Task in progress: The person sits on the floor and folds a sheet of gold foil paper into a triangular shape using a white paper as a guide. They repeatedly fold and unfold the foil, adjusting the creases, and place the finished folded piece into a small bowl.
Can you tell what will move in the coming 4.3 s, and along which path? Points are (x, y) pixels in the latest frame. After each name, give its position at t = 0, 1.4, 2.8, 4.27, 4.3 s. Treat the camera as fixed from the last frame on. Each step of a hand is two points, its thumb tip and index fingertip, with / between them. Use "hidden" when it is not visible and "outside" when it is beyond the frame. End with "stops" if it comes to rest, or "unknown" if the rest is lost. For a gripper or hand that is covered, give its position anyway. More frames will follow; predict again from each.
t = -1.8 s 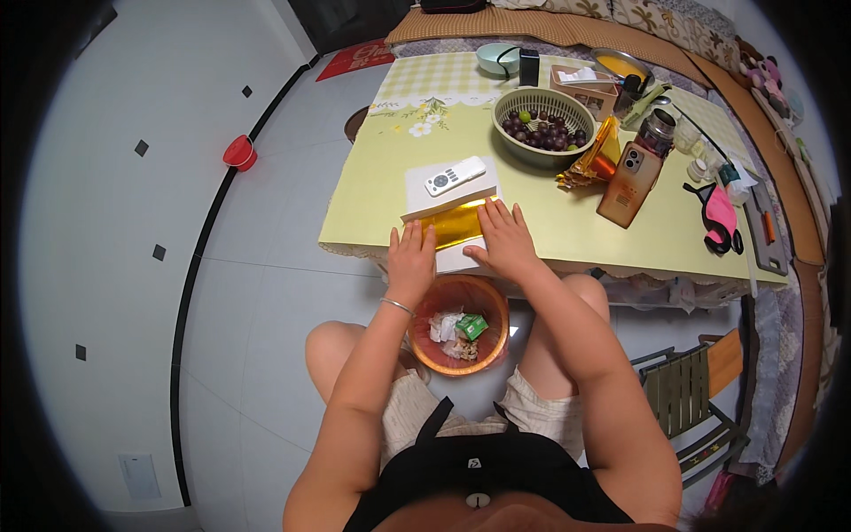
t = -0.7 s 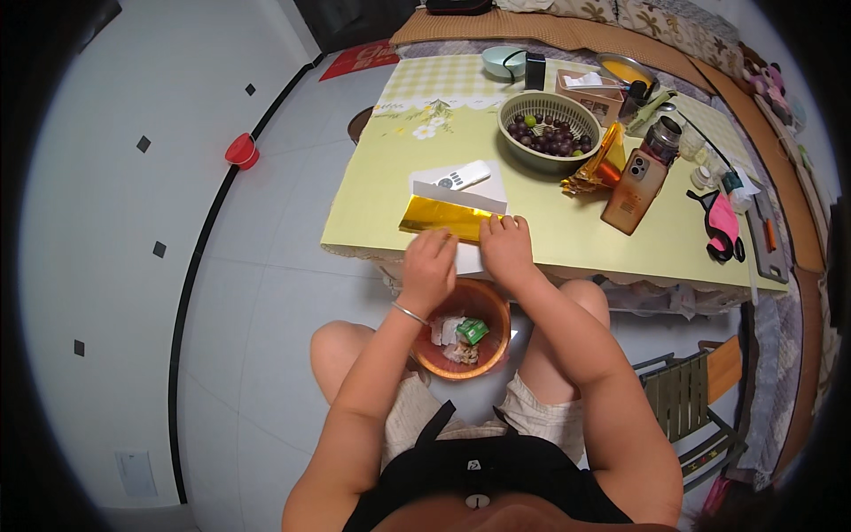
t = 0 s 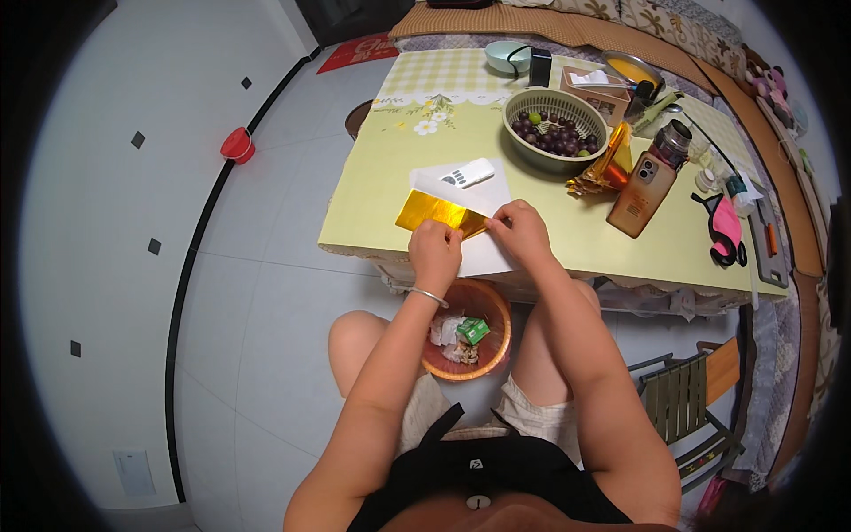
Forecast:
gold foil paper sheet: (441, 214) (442, 209) (458, 233) stops
left hand: (457, 233)/(448, 238) (457, 229)/(447, 238) (435, 256)/(434, 251) (442, 237)/(434, 233) (442, 237)/(434, 233)
right hand: (489, 222)/(497, 224) (462, 272)/(469, 221) (468, 259)/(478, 242) (473, 239)/(472, 227) (474, 237)/(472, 225)

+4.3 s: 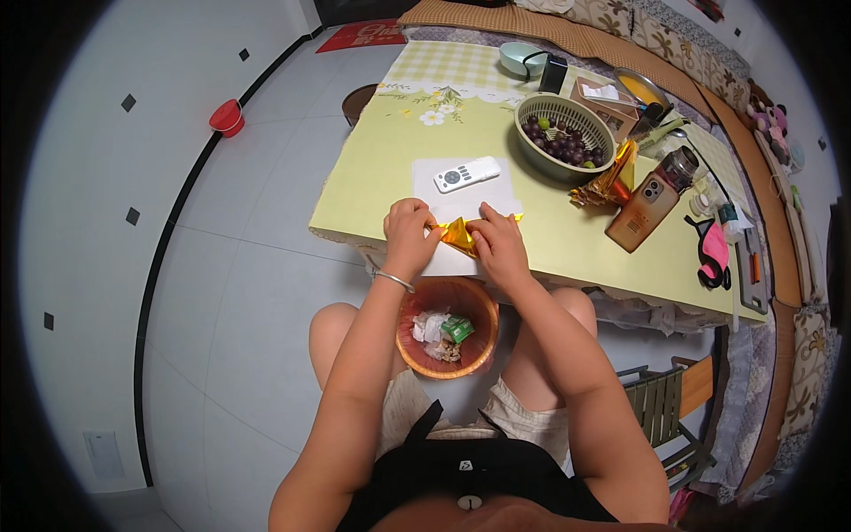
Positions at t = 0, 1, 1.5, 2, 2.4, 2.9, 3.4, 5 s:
gold foil paper sheet: (457, 234) (455, 234) (457, 236) (466, 238) (471, 238) (468, 234) (475, 245) (468, 237)
left hand: (440, 232)/(432, 228) (441, 231)/(431, 226) (446, 246)/(449, 236) (460, 243)/(449, 234) (468, 252)/(451, 238) (451, 233)/(442, 202) (458, 241)/(460, 223) (450, 251)/(452, 231)
right hand: (474, 236)/(472, 223) (465, 245)/(463, 225) (464, 247)/(463, 226) (488, 234)/(481, 219) (494, 233)/(493, 221) (494, 224)/(482, 187) (487, 240)/(478, 220) (492, 242)/(489, 220)

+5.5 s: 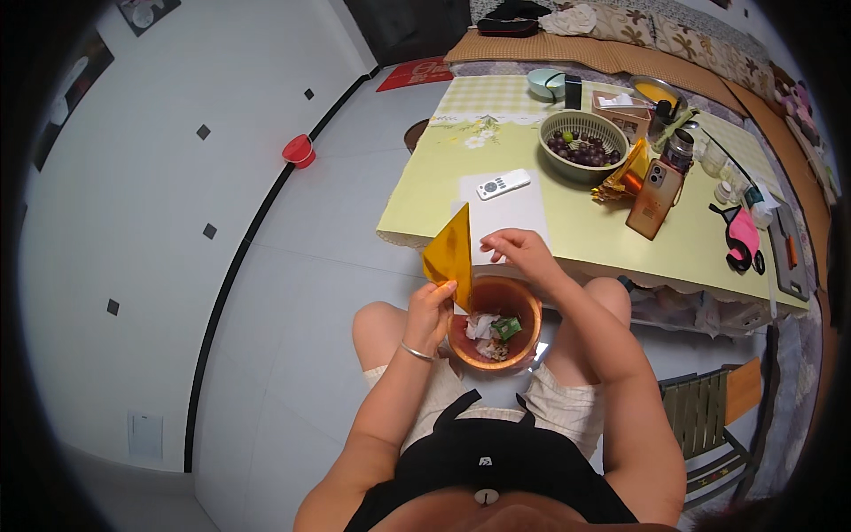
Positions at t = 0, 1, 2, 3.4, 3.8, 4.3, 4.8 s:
gold foil paper sheet: (451, 255) (451, 312) (481, 310) (490, 317) (487, 311) stops
left hand: (451, 282)/(453, 281) (416, 323)/(429, 305) (472, 308)/(469, 302) (476, 321)/(474, 315) (474, 319)/(470, 314) (471, 326)/(472, 316) (466, 322)/(465, 315)
right hand: (489, 244)/(483, 243) (486, 289)/(475, 286) (499, 284)/(493, 282) (515, 282)/(511, 279) (492, 300)/(487, 293) (512, 286)/(511, 283) (511, 288)/(512, 284)

